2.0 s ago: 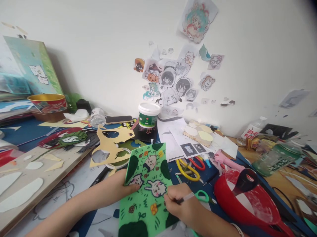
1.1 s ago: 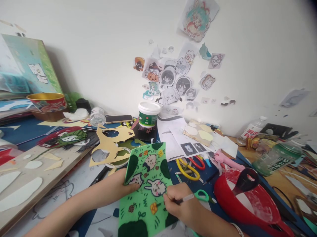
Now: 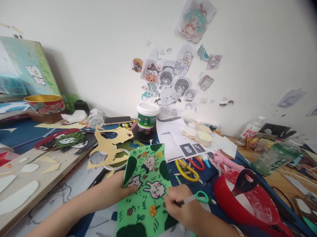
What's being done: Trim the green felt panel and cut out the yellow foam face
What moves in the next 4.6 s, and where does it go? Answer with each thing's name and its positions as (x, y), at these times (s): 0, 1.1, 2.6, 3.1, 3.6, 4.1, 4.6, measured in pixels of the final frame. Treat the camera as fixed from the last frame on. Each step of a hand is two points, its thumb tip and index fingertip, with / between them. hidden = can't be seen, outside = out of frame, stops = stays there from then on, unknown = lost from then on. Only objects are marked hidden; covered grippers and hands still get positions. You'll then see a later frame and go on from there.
green felt panel with cartoon characters: (145, 190) (146, 179) (153, 155) (155, 156) (146, 161) (132, 147) (152, 157)
black gel pen: (182, 201) (194, 187) hidden hidden hidden (150, 178) hidden
left hand: (142, 186)/(146, 174) (140, 182)/(144, 165) (123, 149)/(121, 156) (124, 151)/(125, 153) (126, 152)/(125, 153) (119, 145)/(116, 143) (125, 156)/(134, 161)
right hand: (168, 202)/(178, 209) (182, 169)/(177, 171) (185, 163)/(181, 162) unknown

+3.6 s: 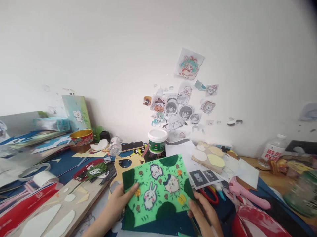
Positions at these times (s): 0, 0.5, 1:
green felt panel with cartoon characters: (158, 191) (146, 176) (163, 188)
left hand: (140, 182)/(140, 182) (135, 176)/(132, 172) (139, 189)/(147, 192)

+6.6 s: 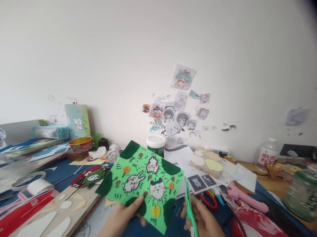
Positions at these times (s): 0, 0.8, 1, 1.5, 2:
green felt panel with cartoon characters: (139, 180) (148, 189) (148, 190) (128, 171) (127, 170)
green-handled scissors: (190, 208) (195, 208) (196, 208) (180, 222) outside
yellow and red handled scissors: (207, 199) (207, 199) (207, 199) (207, 199) (196, 203)
right hand: (186, 214)/(183, 203) (191, 211)/(183, 196) (191, 212)/(184, 198) outside/(180, 216) (196, 217)/(191, 208)

